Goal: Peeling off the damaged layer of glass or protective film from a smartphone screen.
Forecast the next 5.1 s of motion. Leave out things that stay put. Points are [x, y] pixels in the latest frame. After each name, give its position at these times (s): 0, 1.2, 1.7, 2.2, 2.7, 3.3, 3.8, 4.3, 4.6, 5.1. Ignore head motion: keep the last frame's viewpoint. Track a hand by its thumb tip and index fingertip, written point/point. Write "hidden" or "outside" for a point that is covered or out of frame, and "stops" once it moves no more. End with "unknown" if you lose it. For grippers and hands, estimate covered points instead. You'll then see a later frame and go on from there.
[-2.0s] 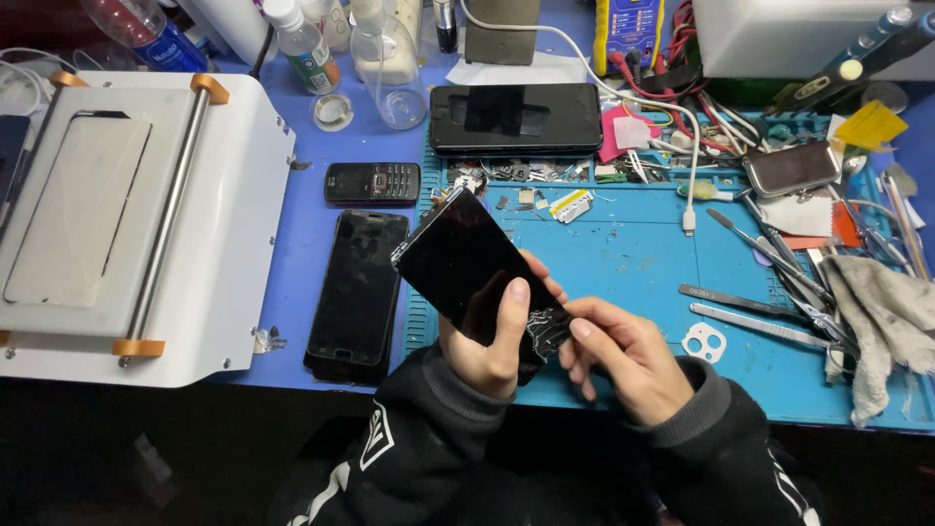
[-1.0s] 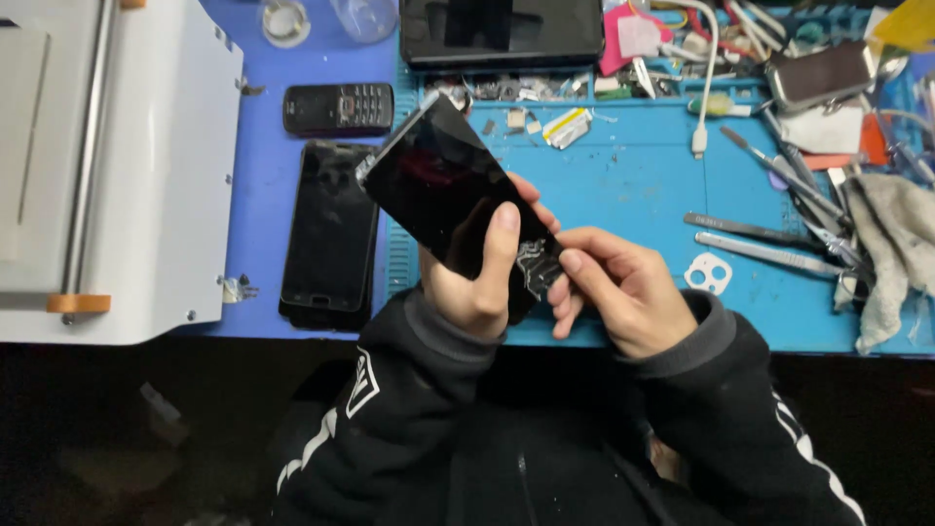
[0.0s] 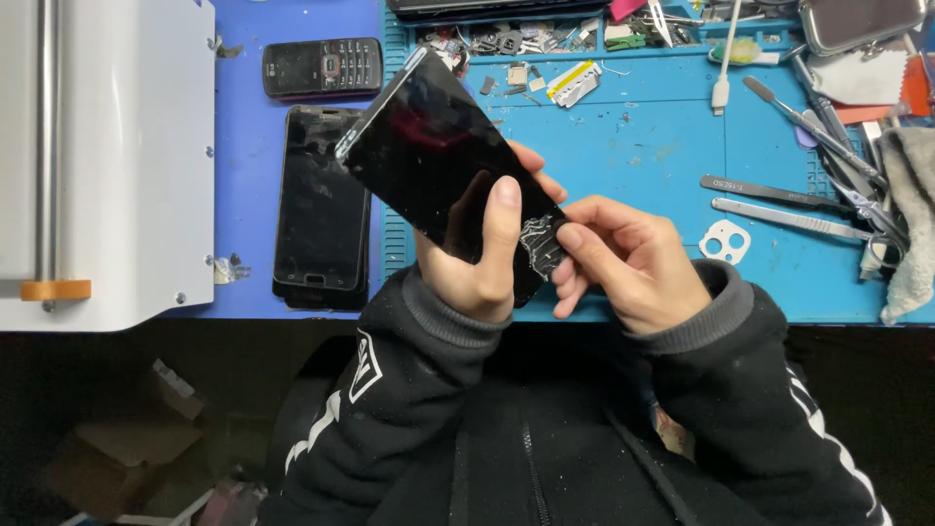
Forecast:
cracked black smartphone screen: [453, 172] [450, 171] [451, 177] [453, 178] [453, 179] [460, 183] [469, 179] [479, 179] [460, 179] [466, 180]
left hand: [507, 185]/[527, 161] [503, 184]/[523, 160] [512, 189]/[529, 165] [517, 196]/[530, 176] [516, 196]/[533, 172] [519, 204]/[539, 179] [526, 197]/[546, 186] [526, 200]/[550, 184] [497, 182]/[528, 170] [498, 179]/[529, 170]
right hand: [569, 234]/[548, 235] [566, 239]/[544, 235] [572, 235]/[551, 238] [575, 227]/[559, 240] [575, 226]/[562, 246] [578, 225]/[567, 249] [582, 224]/[569, 249] [592, 220]/[563, 237] [571, 243]/[550, 248] [574, 232]/[558, 242]

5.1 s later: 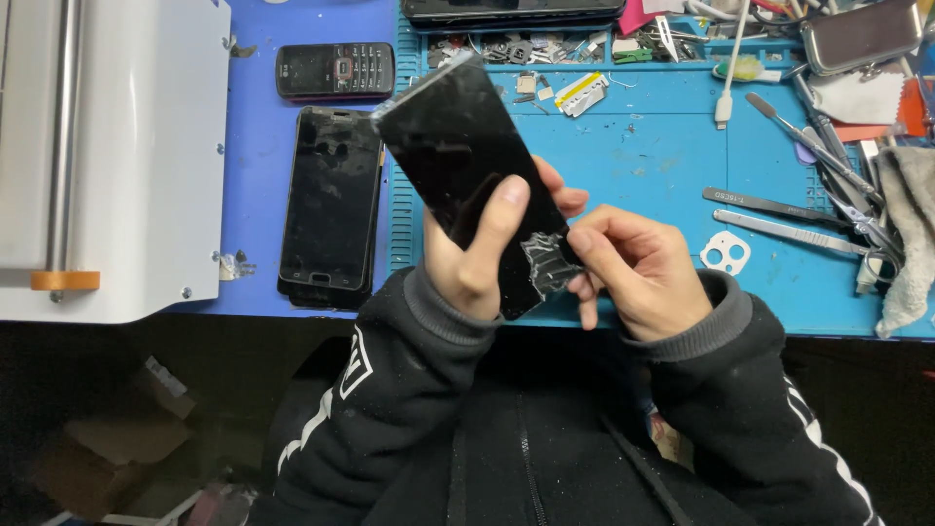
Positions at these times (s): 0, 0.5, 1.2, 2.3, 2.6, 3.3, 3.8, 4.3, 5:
cracked black smartphone screen: [478, 184] [458, 181] [455, 180] [422, 174] [425, 171] [427, 161] [435, 165] [448, 190] [449, 186]
left hand: [514, 184]/[543, 176] [499, 186]/[528, 169] [502, 189]/[526, 167] [476, 176]/[493, 142] [483, 173]/[494, 136] [490, 169]/[501, 144] [503, 181]/[514, 154] [507, 180]/[525, 153] [526, 181]/[546, 155]
right hand: [581, 239]/[564, 248] [578, 227]/[575, 252] [575, 230]/[570, 244] [572, 241]/[560, 226] [578, 273]/[570, 244] [596, 249]/[590, 224] [597, 209]/[579, 236] [579, 218]/[563, 234] [598, 206]/[569, 243]

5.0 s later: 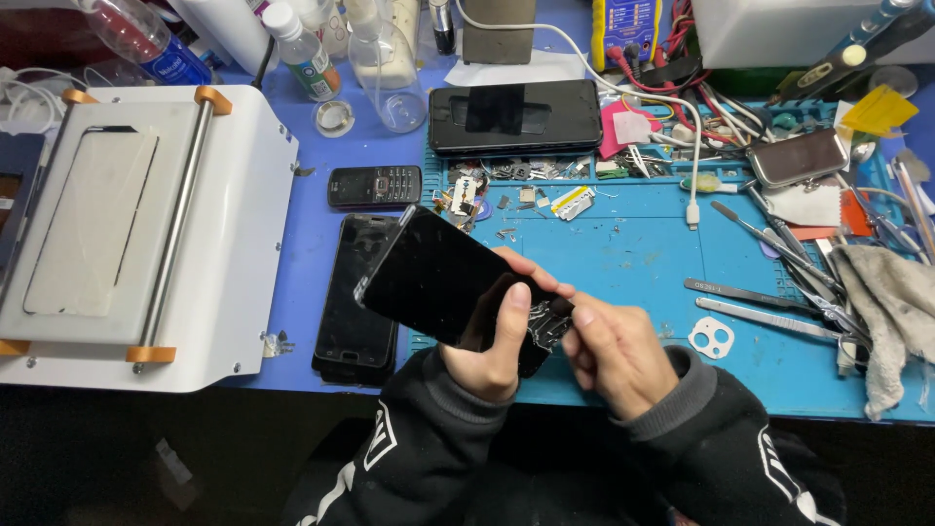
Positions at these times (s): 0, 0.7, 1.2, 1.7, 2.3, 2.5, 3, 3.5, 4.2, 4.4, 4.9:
left hand: [519, 288]/[534, 270] [509, 281]/[523, 260] [513, 288]/[527, 265] [519, 294]/[529, 267] [506, 288]/[520, 265] [494, 289]/[514, 267] [502, 291]/[521, 267] [512, 297]/[529, 272] [492, 287]/[505, 261] [509, 288]/[517, 264] [514, 289]/[525, 277]
right hand: [581, 309]/[561, 341] [565, 316]/[535, 308] [564, 317]/[535, 301] [576, 305]/[567, 345] [563, 319]/[537, 336] [564, 327]/[532, 315] [565, 320]/[541, 335] [566, 318]/[566, 354] [581, 309]/[559, 340] [565, 311]/[560, 337] [562, 326]/[565, 339]

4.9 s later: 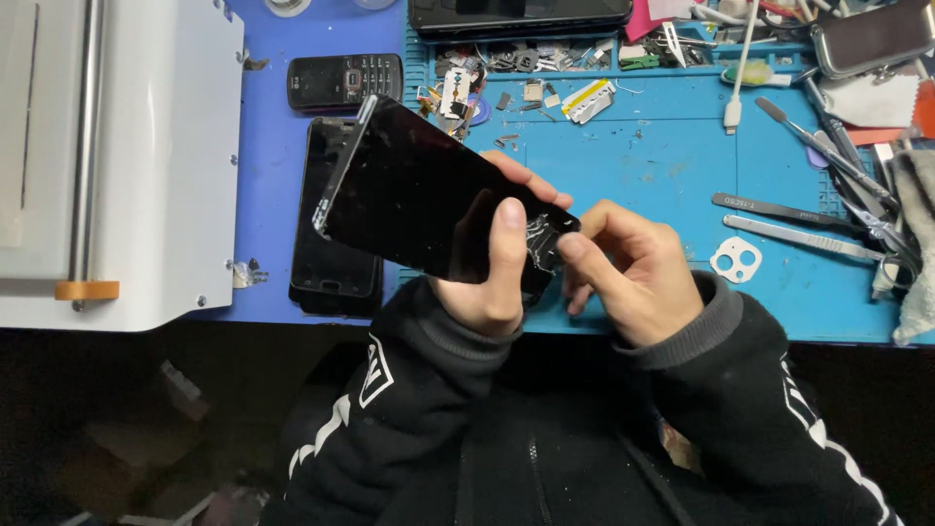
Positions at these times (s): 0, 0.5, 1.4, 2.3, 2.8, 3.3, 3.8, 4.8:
cracked black smartphone screen: [443, 203] [434, 205] [441, 200] [440, 202] [435, 201] [440, 200] [414, 192] [420, 178]
left hand: [514, 204]/[528, 187] [502, 201]/[523, 189] [503, 203]/[524, 187] [497, 209]/[520, 179] [477, 202]/[507, 176] [484, 207]/[517, 178] [441, 186]/[469, 154] [453, 173]/[480, 145]
right hand: [570, 244]/[572, 258] [598, 233]/[561, 258] [574, 237]/[564, 252] [579, 243]/[558, 261] [576, 253]/[555, 260] [579, 248]/[562, 264] [582, 255]/[578, 233] [833, 267]/[835, 265]

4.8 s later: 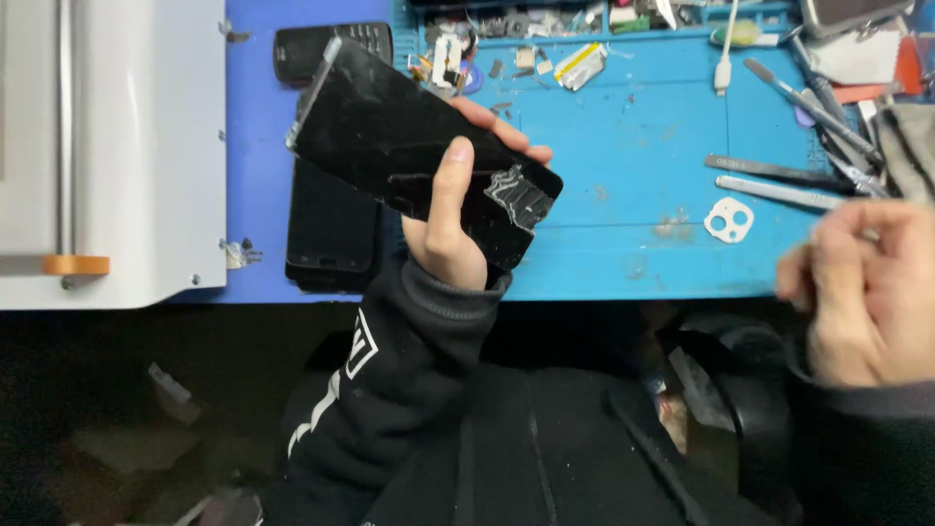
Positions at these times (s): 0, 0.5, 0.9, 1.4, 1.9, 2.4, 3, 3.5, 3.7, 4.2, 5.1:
cracked black smartphone screen: [425, 153] [421, 136] [414, 134] [419, 130] [429, 125] [441, 126] [409, 140] [429, 134] [433, 128] [451, 134] [461, 128]
left hand: [458, 148]/[483, 120] [458, 121]/[483, 89] [458, 123]/[480, 91] [471, 125]/[489, 92] [490, 123]/[502, 92] [510, 131]/[517, 99] [406, 135]/[492, 112] [475, 142]/[505, 126] [471, 129]/[505, 117] [493, 133]/[519, 128] [499, 138]/[524, 133]
right hand: [828, 237]/[830, 236] [897, 360]/[884, 375] unknown

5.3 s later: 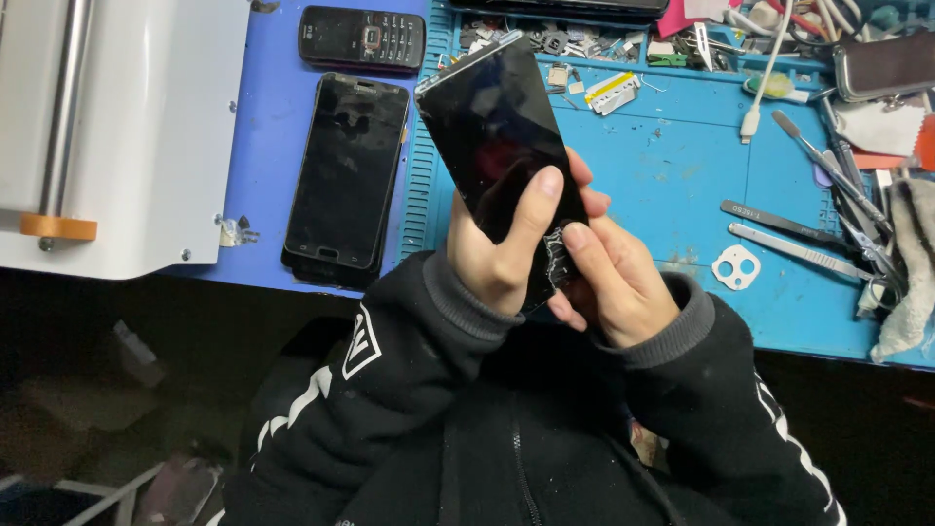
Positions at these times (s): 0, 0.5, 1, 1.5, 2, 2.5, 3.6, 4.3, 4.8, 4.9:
left hand: [551, 177]/[577, 173] [546, 174]/[576, 172] [545, 177]/[575, 174] [546, 176]/[576, 171] [548, 183]/[577, 174] [541, 187]/[576, 173] [531, 168]/[574, 172] [515, 161]/[571, 172] [524, 166]/[573, 174] [529, 172]/[571, 171]
right hand: [577, 232]/[547, 242] [575, 233]/[546, 248] [572, 236]/[543, 244] [578, 233]/[548, 253] [580, 234]/[548, 254] [586, 234]/[547, 229] [570, 244]/[539, 234] [569, 260]/[530, 227] [568, 260]/[531, 226] [575, 257]/[536, 214]

